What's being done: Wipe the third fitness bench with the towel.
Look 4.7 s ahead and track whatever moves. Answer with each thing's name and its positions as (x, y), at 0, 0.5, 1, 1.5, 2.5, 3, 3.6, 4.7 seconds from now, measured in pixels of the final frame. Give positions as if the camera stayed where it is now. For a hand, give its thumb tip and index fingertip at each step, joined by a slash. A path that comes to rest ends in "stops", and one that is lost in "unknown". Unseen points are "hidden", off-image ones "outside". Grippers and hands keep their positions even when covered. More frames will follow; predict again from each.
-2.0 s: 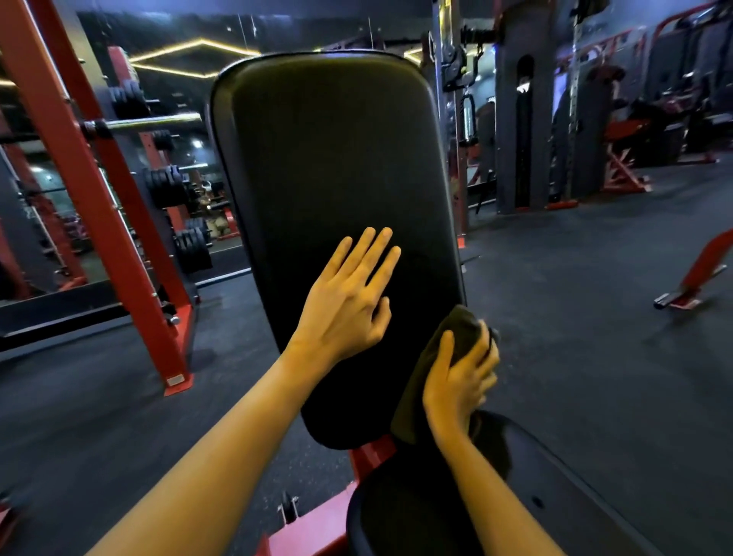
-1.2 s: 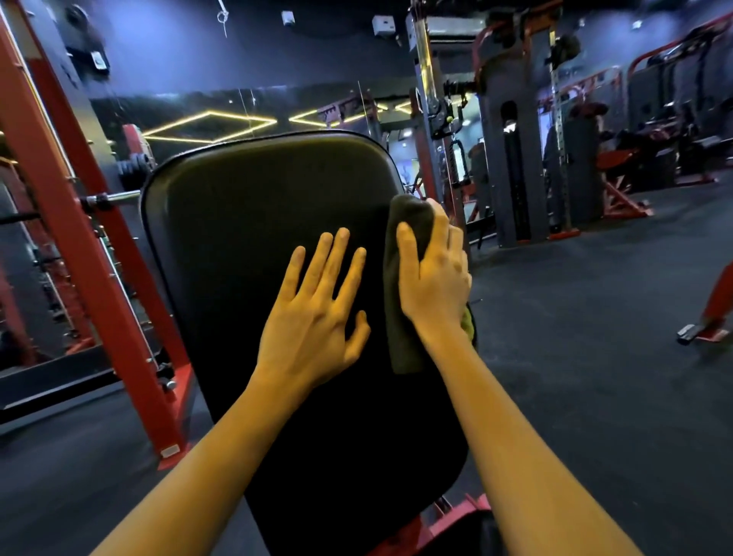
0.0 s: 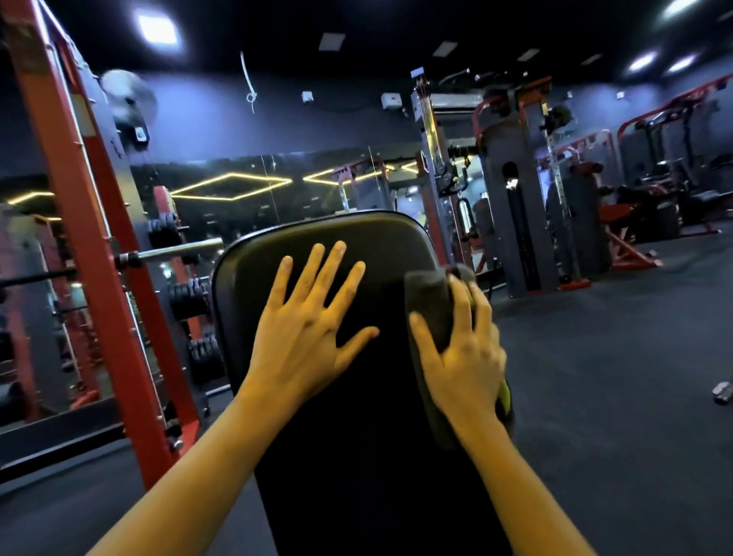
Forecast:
dark gray and green towel: (447, 338) (375, 251) (320, 259) (374, 328) (436, 417) (412, 522) (457, 514) (331, 292)
left hand: (372, 322)/(350, 264) (312, 318)/(290, 258) (282, 352)/(256, 288) (274, 389)/(247, 322) (324, 442)/(316, 375) (324, 440)/(314, 375) (331, 525)/(336, 465) (255, 322)/(226, 270)
right hand: (416, 313)/(448, 277) (307, 229)/(336, 190) (249, 264)/(271, 219) (325, 321)/(348, 269) (391, 388)/(429, 348) outside/(358, 496) (418, 520)/(422, 466) (288, 298)/(308, 239)

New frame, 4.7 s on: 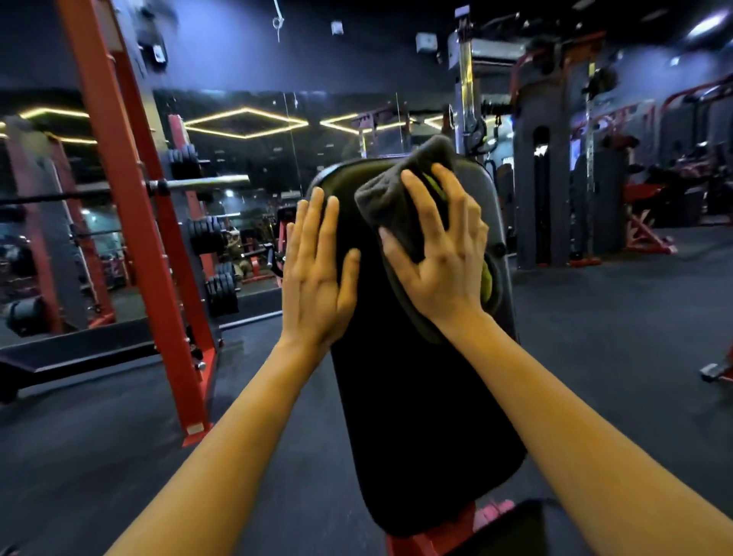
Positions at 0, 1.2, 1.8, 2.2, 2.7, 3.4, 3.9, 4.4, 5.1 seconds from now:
dark gray and green towel: (426, 224) (428, 156) (520, 249) (528, 289) (522, 388) (532, 391) (513, 235) (384, 172) (312, 151)
left hand: (354, 244)/(329, 195) (371, 172)/(363, 167) (478, 194)/(477, 192) (507, 227)/(492, 222) (528, 362)/(528, 348) (534, 320)/(533, 308) (452, 176)/(467, 165) (300, 193)/(333, 173) (290, 125)/(329, 136)
right hand: (386, 225)/(412, 172) (367, 127)/(385, 154) (497, 224)/(486, 224) (502, 258)/(488, 263) (513, 370)/(507, 380) (517, 353)/(511, 368) (507, 189)/(517, 209) (367, 150)/(402, 142) (308, 143)/(353, 121)

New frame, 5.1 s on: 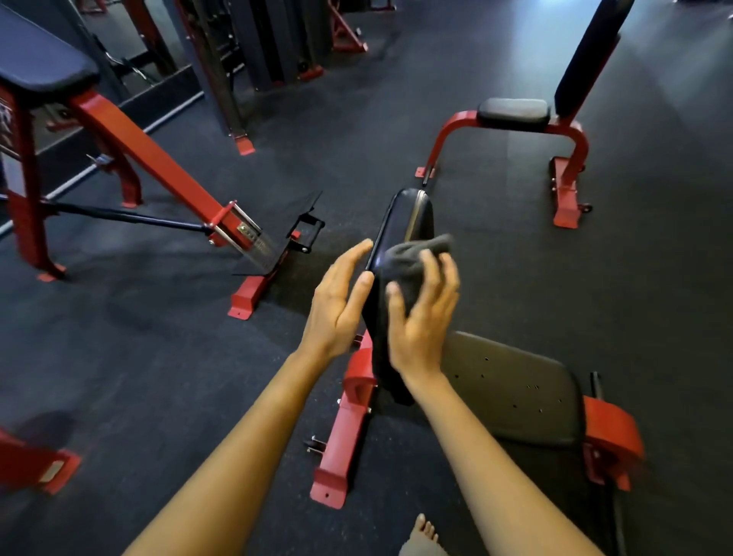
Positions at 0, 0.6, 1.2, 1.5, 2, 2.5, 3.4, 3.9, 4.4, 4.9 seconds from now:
dark gray and green towel: (407, 292) (411, 318) (378, 318) (375, 346) (398, 368) (398, 406) (389, 410) (458, 420) (576, 434) (545, 390)
left hand: (367, 270)/(367, 243) (409, 260)/(422, 252) (398, 276)/(420, 276) (396, 274)/(419, 275) (388, 351)/(405, 345) (387, 382)/(418, 376) (386, 396)/(419, 384) (463, 364)/(476, 336) (554, 356)/(548, 343) (504, 341)/(501, 338)
right hand: (393, 282)/(424, 254) (417, 289)/(434, 274) (403, 295)/(443, 305) (415, 340)/(443, 349) (418, 361)/(434, 366) (427, 402)/(433, 405) (419, 391)/(429, 390) (501, 389)/(521, 390) (607, 381)/(614, 374) (551, 349)/(555, 347)

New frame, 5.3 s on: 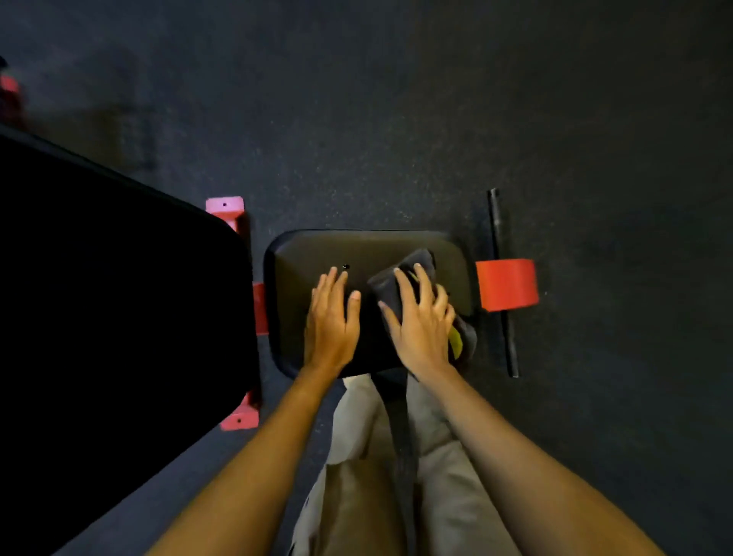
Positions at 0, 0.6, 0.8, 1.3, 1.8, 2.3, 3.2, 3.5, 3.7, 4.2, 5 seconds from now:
dark gray and green towel: (421, 307) (421, 245) (453, 251) (452, 245) (451, 241) (457, 244) (474, 286) (470, 332) (475, 311) (443, 356) (442, 337)
left hand: (356, 290)/(345, 272) (359, 250)/(344, 230) (399, 245)/(388, 221) (403, 246)/(386, 223) (402, 246)/(386, 223) (403, 246)/(388, 223) (437, 287)/(433, 252) (436, 287)/(433, 253) (436, 287)/(433, 254) (430, 290)/(428, 259) (380, 312)/(380, 282)
right hand: (382, 303)/(396, 279) (369, 222)/(382, 206) (408, 220)/(425, 208) (401, 212)/(409, 208) (397, 212)/(403, 202) (404, 213)/(416, 200) (463, 240)/(484, 227) (469, 299)/(492, 286) (469, 262)/(492, 249) (463, 329)/(485, 346) (416, 317)/(448, 296)

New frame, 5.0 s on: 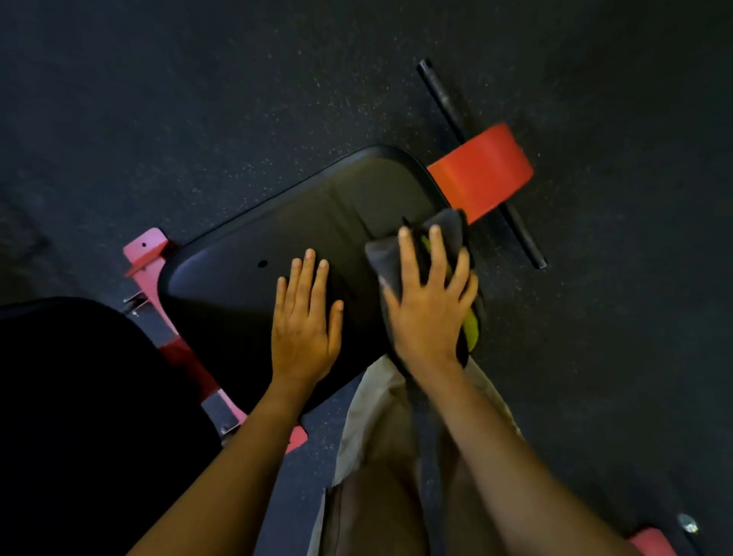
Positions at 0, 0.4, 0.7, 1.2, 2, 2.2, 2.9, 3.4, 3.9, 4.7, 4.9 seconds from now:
dark gray and green towel: (426, 287) (429, 282) (384, 189) (386, 196) (379, 228) (388, 207) (298, 206) (310, 202) (230, 234) (201, 250) (201, 260)
left hand: (336, 295)/(317, 258) (334, 294)/(306, 257) (331, 284)/(299, 253) (331, 281)/(297, 254) (330, 279)/(297, 254) (327, 278)/(290, 253) (282, 301)/(233, 308) (278, 297)/(230, 312) (250, 314)/(226, 348) (260, 315)/(229, 346) (271, 336)/(245, 365)
right hand: (383, 278)/(409, 232) (386, 314)/(373, 261) (327, 186)/(329, 128) (332, 187)/(330, 131) (361, 271)/(316, 231) (347, 220)/(334, 161) (220, 207)/(234, 174) (244, 213)/(244, 173) (175, 257)/(152, 223) (154, 307)/(139, 278) (164, 321)/(143, 291)

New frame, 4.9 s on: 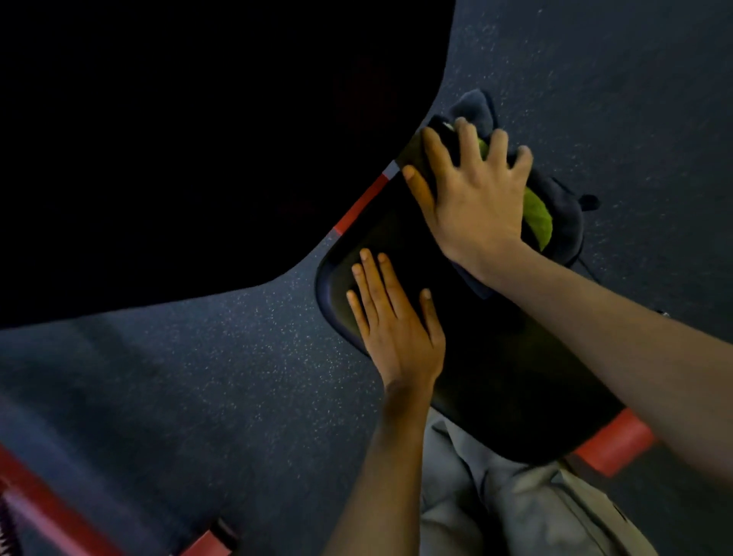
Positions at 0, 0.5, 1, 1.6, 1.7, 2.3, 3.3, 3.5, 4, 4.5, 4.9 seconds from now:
dark gray and green towel: (495, 193) (409, 272) (391, 299) (370, 291) (377, 301) (457, 381) (514, 390) (538, 295) (418, 271) (415, 266) (489, 304)
left hand: (419, 283)/(375, 257) (394, 354)/(348, 329) (431, 385)/(415, 364) (430, 388)/(413, 367) (430, 389)/(417, 369) (354, 407)/(375, 388) (408, 376)/(373, 343) (405, 356)/(362, 322) (393, 362)/(345, 330) (393, 360)/(346, 327) (406, 319)/(373, 283)
right hand: (418, 167)/(439, 129) (331, 271)/(338, 232) (366, 384)/(352, 349) (314, 345)/(319, 310) (320, 354)/(323, 319) (397, 402)/(375, 374) (439, 402)/(415, 358) (464, 289)/(465, 237) (353, 283)/(346, 234) (353, 276)/(352, 229) (417, 294)/(423, 247)

